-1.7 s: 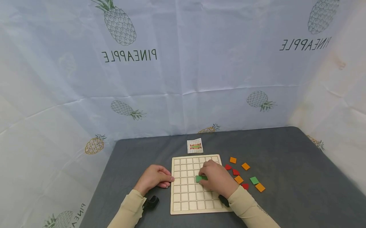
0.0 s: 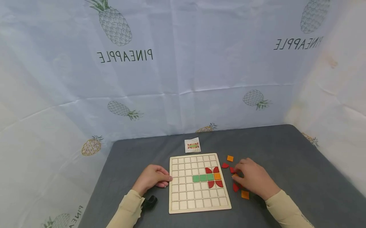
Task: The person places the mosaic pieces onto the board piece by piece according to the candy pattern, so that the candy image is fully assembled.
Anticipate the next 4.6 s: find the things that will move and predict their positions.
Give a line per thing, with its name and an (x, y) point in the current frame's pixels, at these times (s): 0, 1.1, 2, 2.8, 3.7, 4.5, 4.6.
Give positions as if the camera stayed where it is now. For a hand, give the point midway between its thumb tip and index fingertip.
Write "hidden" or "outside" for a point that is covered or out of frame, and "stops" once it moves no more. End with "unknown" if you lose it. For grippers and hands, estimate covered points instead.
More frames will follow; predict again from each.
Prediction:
green square tile: hidden (242, 173) (190, 178) stops
right hand: (234, 180) (243, 179) (191, 181) (189, 182) (202, 181) (261, 189) (262, 189)

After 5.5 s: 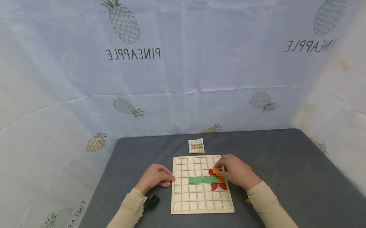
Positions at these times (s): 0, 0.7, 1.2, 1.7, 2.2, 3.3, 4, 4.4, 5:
orange square tile: (216, 170) (205, 171) stops
orange square tile: (249, 167) (249, 167) (249, 167) (249, 167) hidden (248, 167) (242, 167) (224, 173) (209, 185)
right hand: (217, 175) (206, 175) (205, 175) (209, 174) (234, 170) (251, 171) (245, 172) (226, 178) (211, 191)

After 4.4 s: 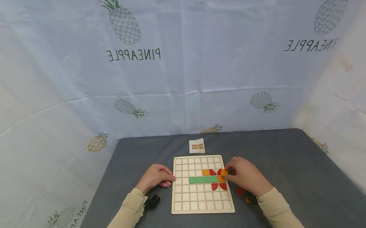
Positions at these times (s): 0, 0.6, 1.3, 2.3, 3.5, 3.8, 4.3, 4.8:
orange square tile: (224, 173) (209, 185) stops
orange square tile: (235, 161) (235, 161) (235, 161) (235, 161) (201, 169) (200, 171) stops
right hand: (226, 178) (211, 191) (210, 191) (238, 164) (203, 173) (201, 174) stops

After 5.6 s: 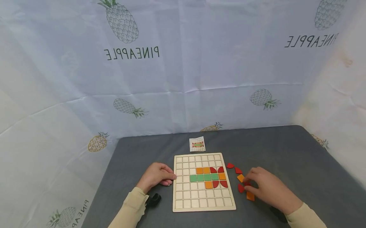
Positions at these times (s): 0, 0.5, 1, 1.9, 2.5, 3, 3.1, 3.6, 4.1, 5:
orange square tile: (250, 196) (251, 196) (244, 192) (202, 185) stops
right hand: (245, 191) (254, 203) (246, 200) (204, 190) (203, 190) (203, 190) (203, 190) (211, 183) (238, 175) (240, 174)

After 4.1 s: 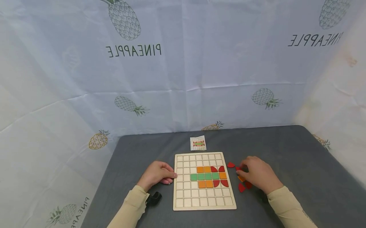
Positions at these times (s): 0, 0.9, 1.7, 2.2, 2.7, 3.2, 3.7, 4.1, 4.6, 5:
red quarter-circle tile: (238, 168) (240, 169) (246, 168) (223, 164) (195, 168) stops
right hand: (239, 175) (241, 173) (248, 174) (224, 169) (196, 171) (195, 172) (195, 173) (196, 172) (229, 177) (246, 192)

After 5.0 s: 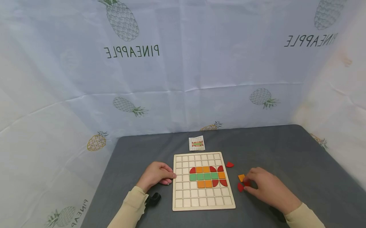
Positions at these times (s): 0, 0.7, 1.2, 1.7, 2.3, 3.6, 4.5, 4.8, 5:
red quarter-circle tile: (240, 187) (241, 187) (239, 187) (220, 182) (193, 184) stops
right hand: (244, 192) (241, 195) (240, 194) (222, 188) (195, 189) (207, 186) (249, 189) (249, 188) (249, 186)

